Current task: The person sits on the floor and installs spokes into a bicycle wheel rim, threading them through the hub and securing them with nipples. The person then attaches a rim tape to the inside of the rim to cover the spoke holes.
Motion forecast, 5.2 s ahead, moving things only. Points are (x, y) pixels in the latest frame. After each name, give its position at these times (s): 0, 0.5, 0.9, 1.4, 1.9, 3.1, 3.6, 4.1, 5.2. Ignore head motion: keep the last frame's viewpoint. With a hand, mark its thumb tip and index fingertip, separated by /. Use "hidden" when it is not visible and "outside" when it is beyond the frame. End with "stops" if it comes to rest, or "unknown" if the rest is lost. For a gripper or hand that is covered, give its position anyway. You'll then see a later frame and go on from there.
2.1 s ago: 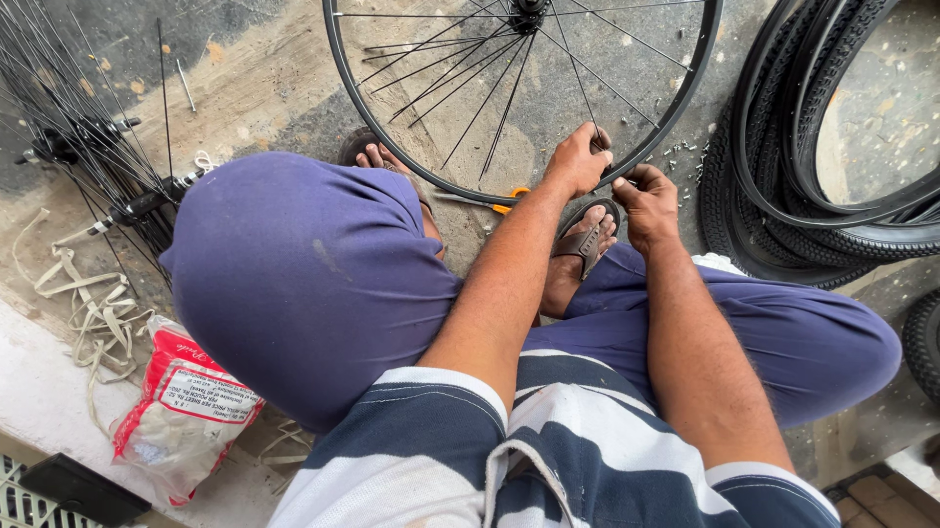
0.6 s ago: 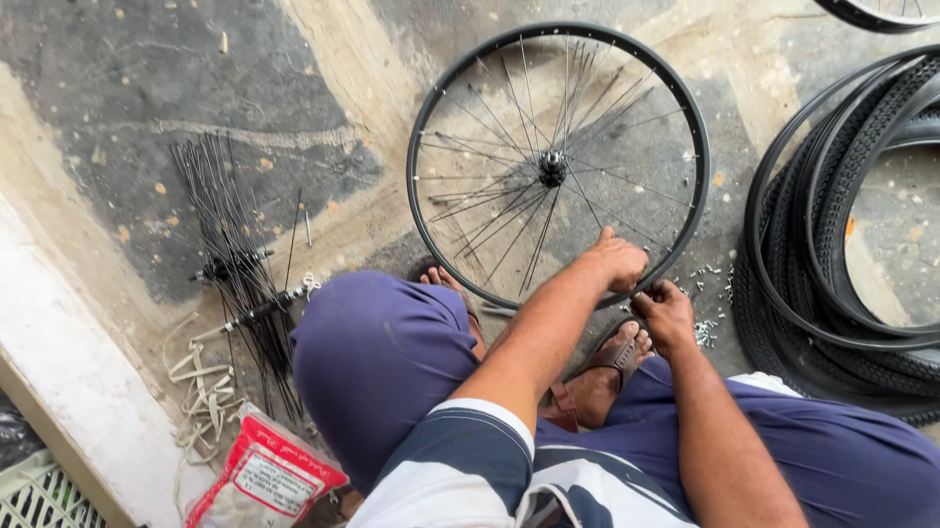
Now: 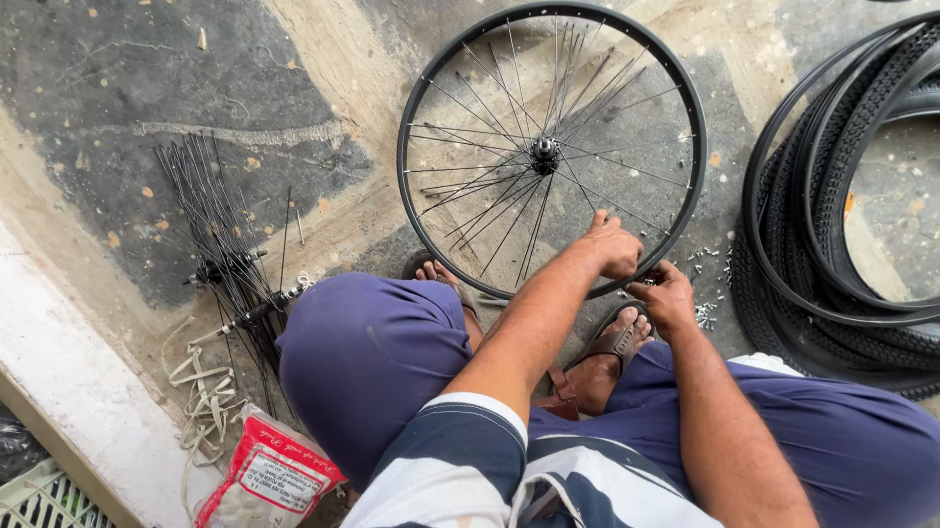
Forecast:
left hand: (625, 267)/(632, 265) (623, 265)/(630, 266) (636, 262)/(629, 263) (638, 266)/(631, 265) (637, 268)/(630, 268) (533, 201)/(522, 192) (541, 207)/(541, 200) (559, 208)/(562, 201) (603, 236)/(593, 230)
right hand: (627, 288)/(634, 274) (627, 289)/(635, 273) (628, 287)/(637, 270) (630, 289)/(640, 272) (630, 292)/(637, 273) (642, 256)/(632, 275) (634, 261)/(628, 279) (633, 261)/(627, 280) (608, 287)/(622, 285)

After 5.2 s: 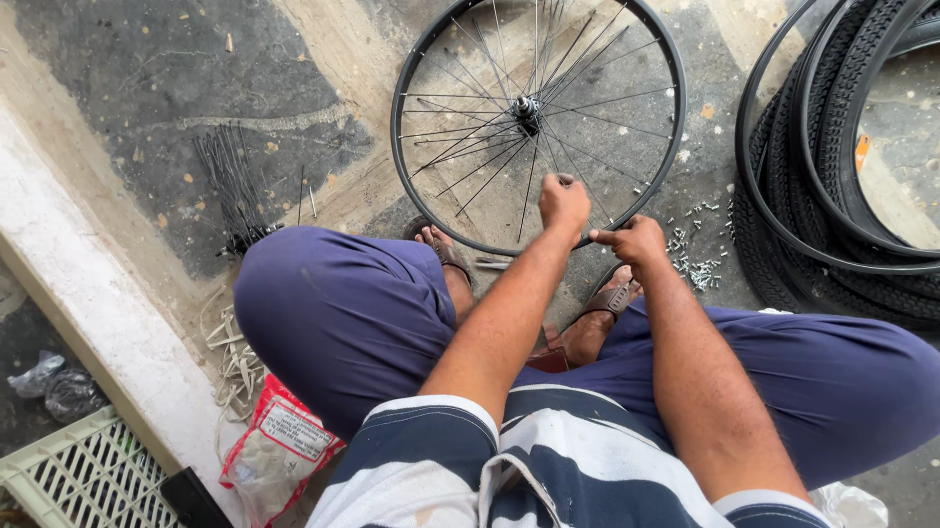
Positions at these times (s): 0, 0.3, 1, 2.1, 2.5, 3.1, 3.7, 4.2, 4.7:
black spoked bicycle wheel: (529, 114) (535, 116) (540, 91) (553, 93) (549, 94) (542, 86) (539, 89) stops
left hand: (576, 177)/(569, 174) (586, 220)/(566, 214) (621, 181)/(612, 185) (639, 186)/(624, 185) (634, 187)/(623, 187) (628, 201)/(633, 188) (617, 195)/(617, 199) stops
right hand: (590, 234)/(608, 233) (600, 226)/(615, 227) (649, 214)/(648, 208) (652, 212)/(657, 205) (639, 214)/(646, 206) (632, 204)/(637, 197) (619, 209)/(630, 205) (630, 214)/(629, 201) (641, 206)/(649, 205)

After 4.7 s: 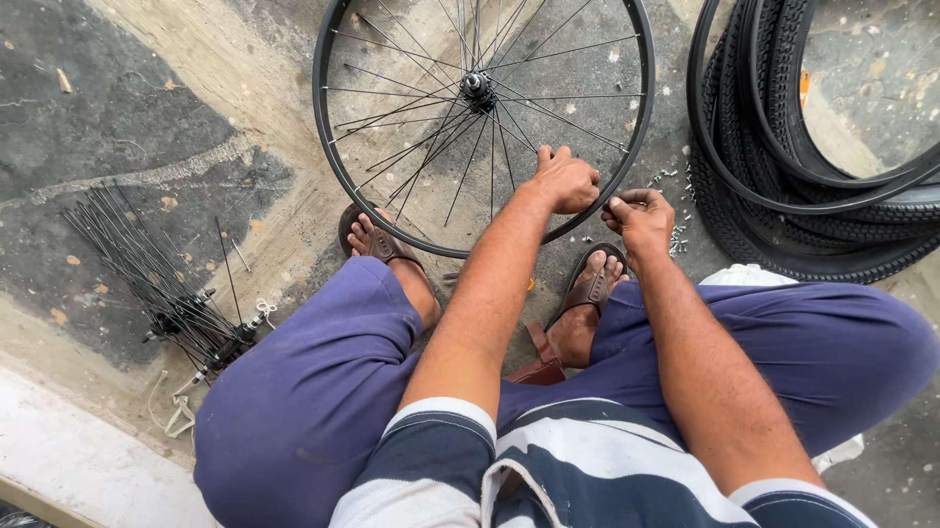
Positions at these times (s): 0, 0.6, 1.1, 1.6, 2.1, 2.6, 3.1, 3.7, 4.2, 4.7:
left hand: (588, 195)/(593, 197) (593, 193)/(588, 195) (594, 192)/(589, 192) (555, 148)/(504, 166) (566, 206)/(561, 197) (586, 185)/(579, 177) (588, 184)/(581, 177) (598, 167)/(595, 163) (605, 156)/(593, 157) (589, 151)/(572, 148)
right hand: (612, 198)/(620, 193) (604, 207)/(603, 201) (605, 206)/(604, 200) (604, 206)/(602, 198) (615, 203)/(615, 194) (600, 210)/(602, 203) (596, 209)/(599, 204) (611, 191)/(617, 185) (608, 187)/(617, 177) (604, 185)/(611, 175)

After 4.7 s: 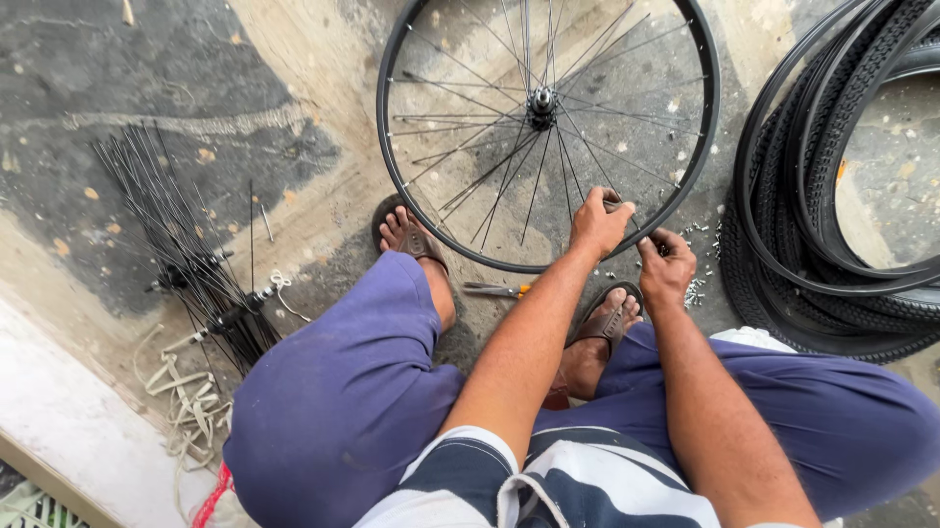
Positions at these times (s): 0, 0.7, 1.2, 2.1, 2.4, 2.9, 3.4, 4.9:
left hand: (634, 201)/(616, 194) (632, 223)/(626, 209) (640, 231)/(650, 217) (642, 236)/(649, 214) (637, 229)/(650, 212) (638, 230)/(651, 214) (636, 228)/(653, 214) (541, 122)/(532, 133)
right hand: (639, 235)/(647, 227) (636, 242)/(645, 233) (646, 238)/(653, 227) (645, 231)/(653, 221) (644, 230)/(654, 221) (645, 232)/(654, 221) (645, 230)/(654, 221) (597, 242)/(589, 261)

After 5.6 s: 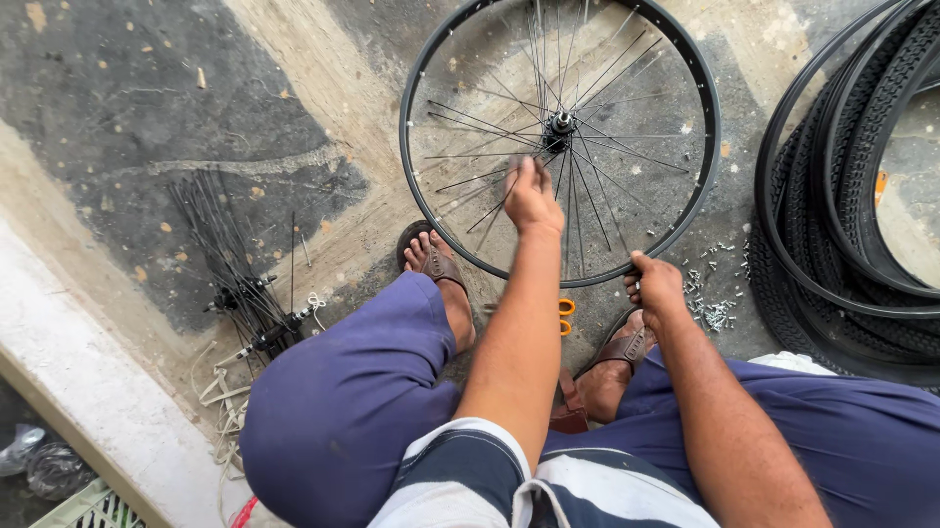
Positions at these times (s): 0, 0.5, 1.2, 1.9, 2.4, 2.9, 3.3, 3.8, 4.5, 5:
left hand: (526, 152)/(520, 149) (602, 236)/(597, 234) (630, 259)/(617, 261) (662, 229)/(654, 230) (661, 233)/(653, 232) (659, 231)/(651, 228) (659, 232)/(652, 230) (657, 233)/(650, 230) (659, 254)/(669, 237) (654, 243)/(668, 231)
right hand: (635, 252)/(631, 267) (634, 251)/(648, 256) (660, 256)/(665, 251) (688, 260)/(697, 253) (693, 255)/(697, 246) (695, 255)/(698, 248) (678, 259)/(684, 253) (664, 261)/(672, 252) (659, 259)/(666, 250) (656, 260)/(665, 255)

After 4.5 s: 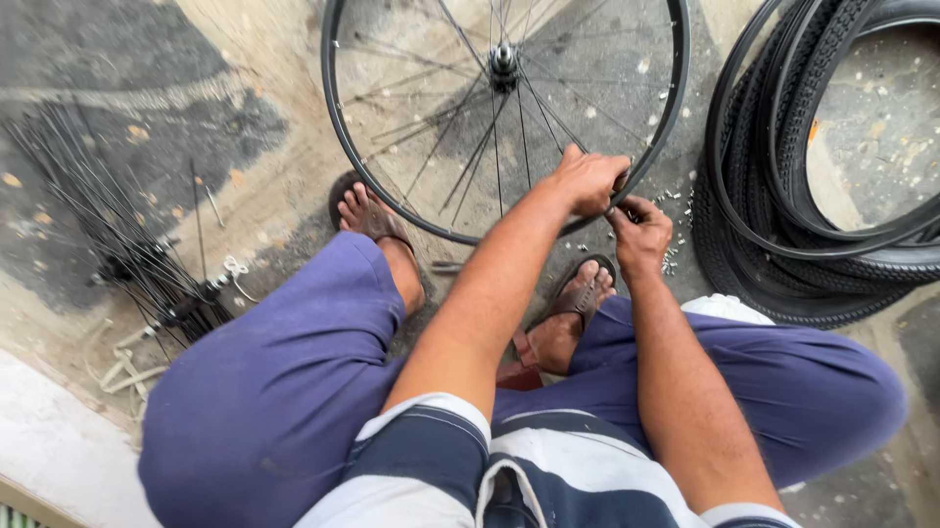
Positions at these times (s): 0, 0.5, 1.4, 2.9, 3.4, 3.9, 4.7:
left hand: (608, 202)/(618, 184) (604, 191)/(618, 178) (602, 198)/(615, 180) (598, 148)/(577, 127) (569, 215)/(558, 206) (609, 187)/(603, 179) (605, 189)/(602, 182)

